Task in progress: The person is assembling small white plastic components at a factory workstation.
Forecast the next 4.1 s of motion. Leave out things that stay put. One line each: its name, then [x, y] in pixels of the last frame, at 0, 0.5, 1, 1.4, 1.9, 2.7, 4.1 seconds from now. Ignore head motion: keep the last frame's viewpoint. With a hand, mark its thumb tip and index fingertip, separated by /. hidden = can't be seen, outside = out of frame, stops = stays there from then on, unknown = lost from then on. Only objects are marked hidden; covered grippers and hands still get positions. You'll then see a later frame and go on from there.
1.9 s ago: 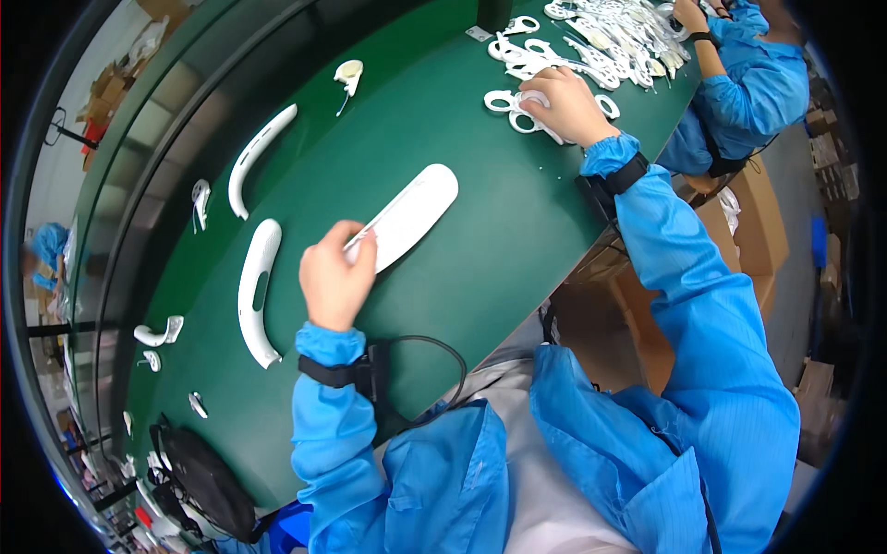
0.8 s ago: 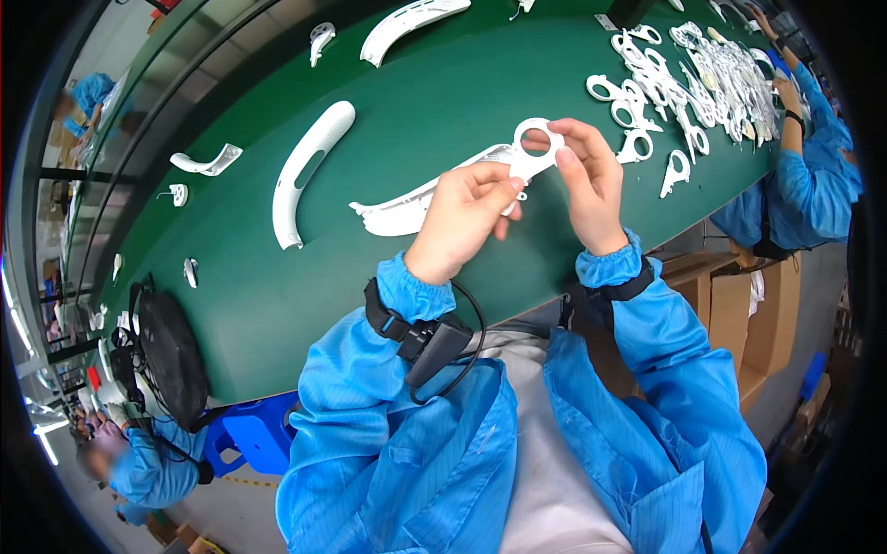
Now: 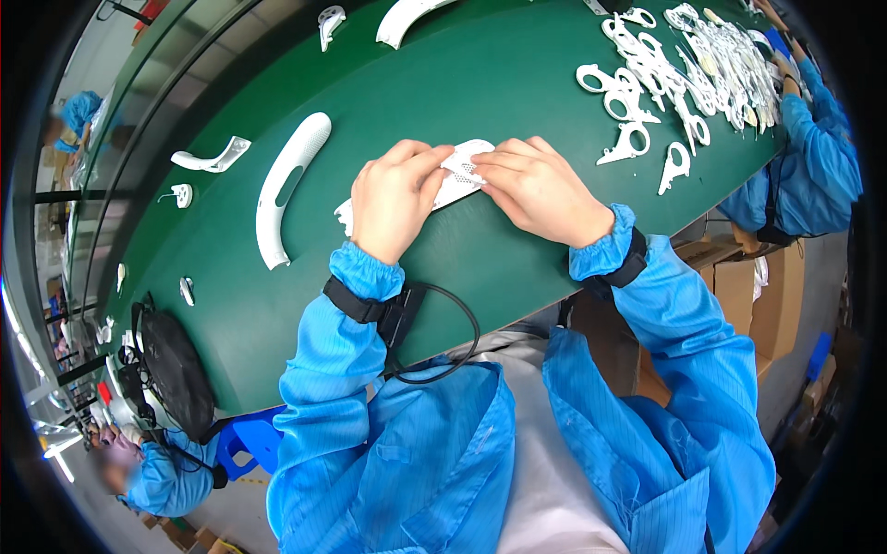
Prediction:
curved white plastic shell: [430, 183] [434, 172] [429, 182] [436, 138] [350, 21] outside hidden
curved white plastic shell: [212, 161] [212, 161] [212, 161] [212, 161] [260, 115] [494, 140] [405, 223]
left hand: [439, 172]/[446, 154] [448, 172]/[453, 152] [459, 203]/[451, 164] [324, 114]/[328, 86] [244, 104]/[246, 102] [449, 200]/[496, 173] [408, 212]/[423, 201]
right hand: [491, 188]/[484, 173] [487, 189]/[489, 175] [489, 238]/[479, 177] [520, 153]/[505, 141] [400, 43]/[389, 35] [612, 71]/[612, 49] [470, 225]/[463, 207]

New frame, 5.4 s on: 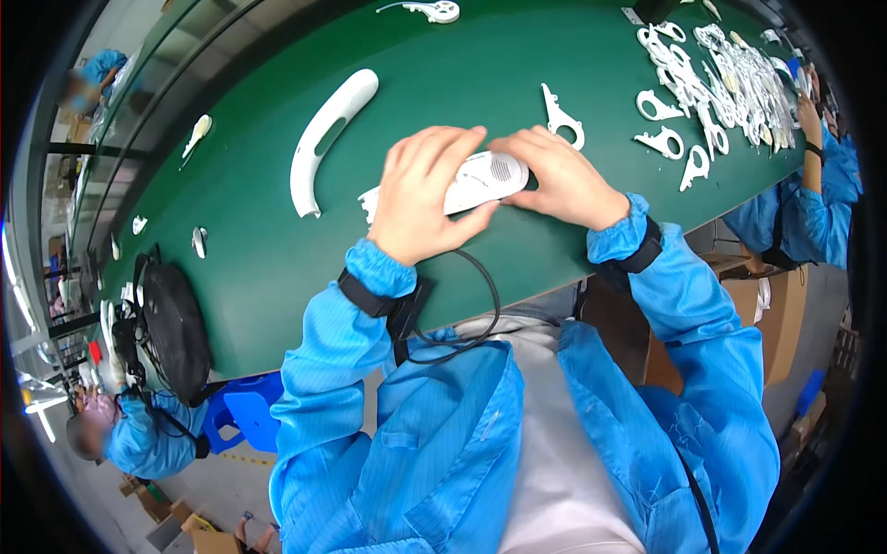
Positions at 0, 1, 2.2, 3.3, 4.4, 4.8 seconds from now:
curved white slotted plastic shell: [323, 136] [376, 186] [353, 193] [359, 192] outside outside
left hand: [481, 199]/[483, 137] [367, 221]/[347, 184] [364, 186]/[373, 173] [378, 215]/[379, 176] [246, 263]/[245, 252] [222, 266]/[203, 249]
right hand: [516, 199]/[497, 143] [545, 131]/[571, 101] [412, 199]/[406, 183] [416, 230]/[403, 184] [450, 33]/[452, 22] [519, 280]/[533, 256]

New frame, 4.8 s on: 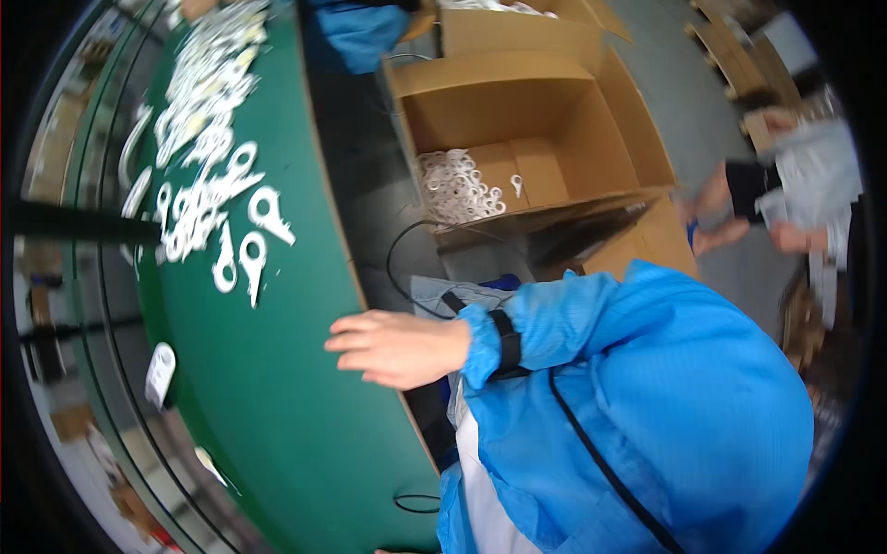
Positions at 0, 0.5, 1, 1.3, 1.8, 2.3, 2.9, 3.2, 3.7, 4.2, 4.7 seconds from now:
open cardboard box: [524, 145] [524, 145] [538, 151] [536, 163] [548, 163] [508, 168] stops
left hand: [371, 551]/outside [340, 543]/[325, 547] [357, 544]/[342, 545] [240, 440]/[217, 427] [332, 334]/[308, 306] [384, 339]/[325, 308] [392, 329]/[344, 282] [348, 321]/[303, 298] [280, 323]/[252, 314] [337, 449]/[298, 447] outside
right hand: [370, 377]/[347, 366] [348, 391]/[329, 375] [496, 239]/[499, 229] [453, 241]/[457, 239] [470, 272]/[467, 266] [506, 156]/[507, 167] [426, 225]/[426, 227] [490, 40]/[484, 39] [187, 165]/[183, 150] [189, 150]/[181, 132] [211, 196]/[200, 194]

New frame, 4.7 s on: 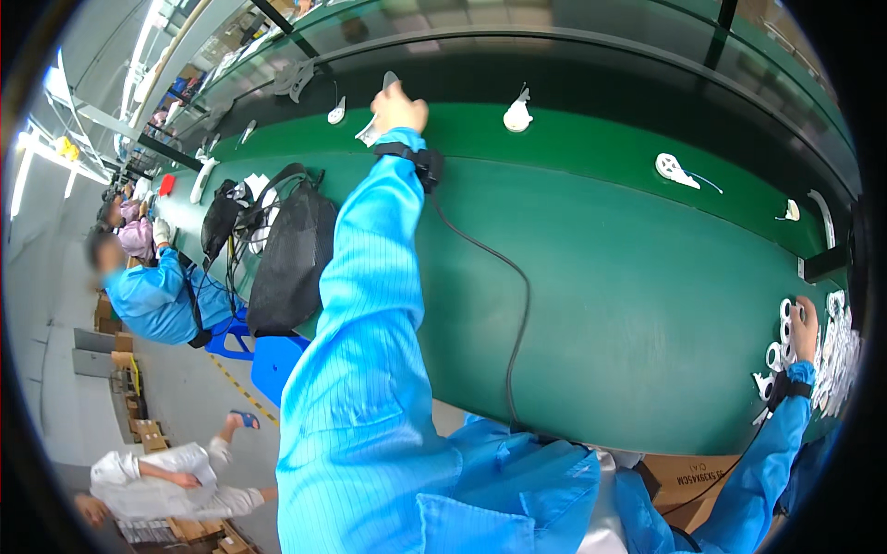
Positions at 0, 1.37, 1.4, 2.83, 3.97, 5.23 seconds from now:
curved white plastic shell: [383, 114] [524, 275] [521, 274] [523, 280] [512, 286] [720, 150]
left hand: [412, 103]/[398, 85] [493, 270]/[495, 237] [494, 270]/[496, 237] [533, 288]/[541, 271] [525, 311]/[534, 286] [154, 241]/[148, 116]
right hand: [795, 312]/[799, 299] [659, 368]/[654, 355] [654, 367]/[650, 352] [563, 306]/[568, 301] [546, 343]/[552, 304] [696, 247]/[700, 174]

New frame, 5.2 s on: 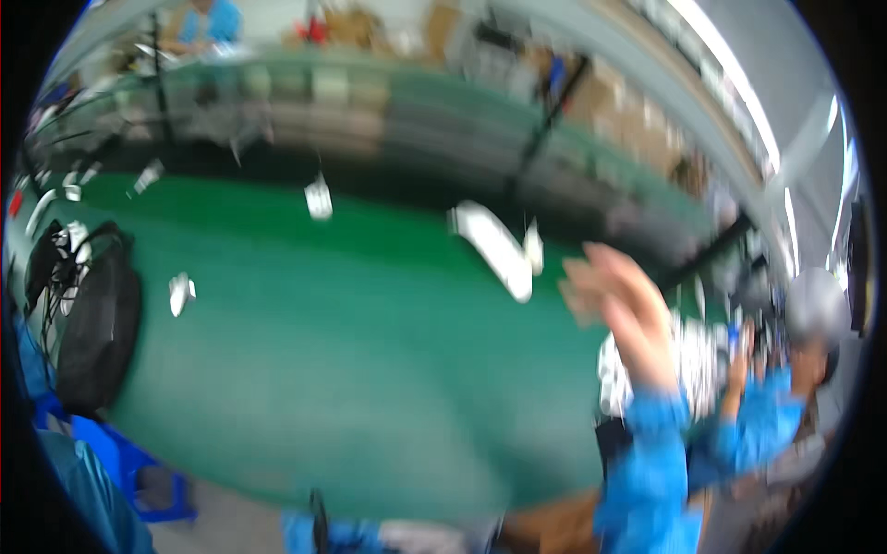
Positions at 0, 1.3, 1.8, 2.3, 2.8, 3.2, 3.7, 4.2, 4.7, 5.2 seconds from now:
white plastic ring bracket: hidden [621, 338] [621, 338] [621, 338] [621, 338] [621, 338] [621, 338] [580, 326] [455, 350] [453, 331]
pile of white plastic ring brackets: [621, 371] [621, 371] [621, 371] [621, 371] [621, 371] [628, 384] [602, 385] [610, 390] stops

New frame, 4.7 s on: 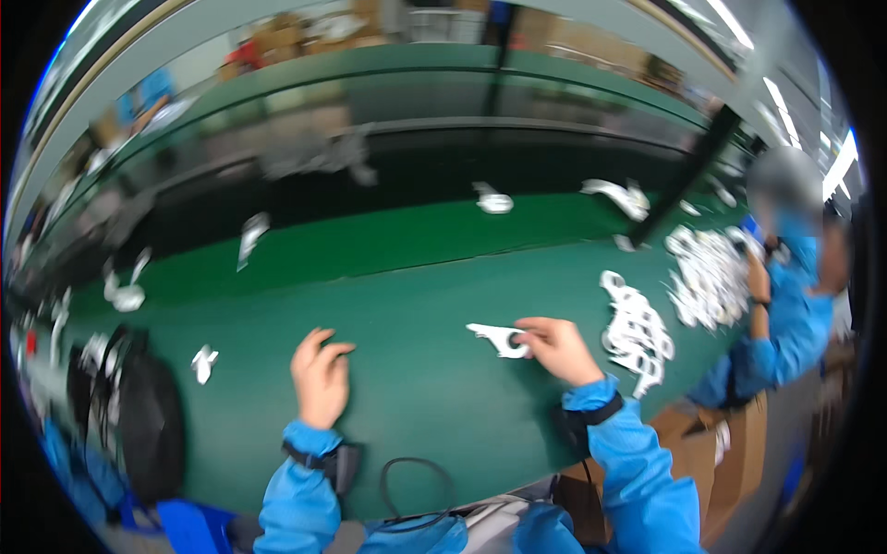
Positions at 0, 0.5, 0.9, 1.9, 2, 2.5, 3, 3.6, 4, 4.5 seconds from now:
curved white plastic shell: [125, 295] [125, 295] [125, 295] [372, 396] [359, 380] [358, 397] [355, 396] [353, 391] [353, 401] [349, 403]
white plastic ring bracket: [502, 339] [497, 324] [474, 326] [455, 314] [444, 319] [398, 409] hidden hidden hidden hidden
left hand: [348, 361]/[355, 351] [361, 364]/[363, 351] [203, 280]/[209, 247] [395, 384]/[386, 359] [377, 379]/[363, 343] [361, 409]/[361, 373] [364, 399]/[367, 391] [367, 391]/[373, 377] [368, 419]/[373, 394] [370, 424]/[372, 394]
right hand: [537, 334]/[530, 320] [522, 346]/[522, 337] [499, 347]/[499, 330] [471, 332]/[471, 324] [462, 336]/[462, 330] [408, 419]/[410, 411] [400, 415]/[403, 405] [397, 407]/[400, 398] [388, 437]/[394, 400] [401, 442]/[393, 405]

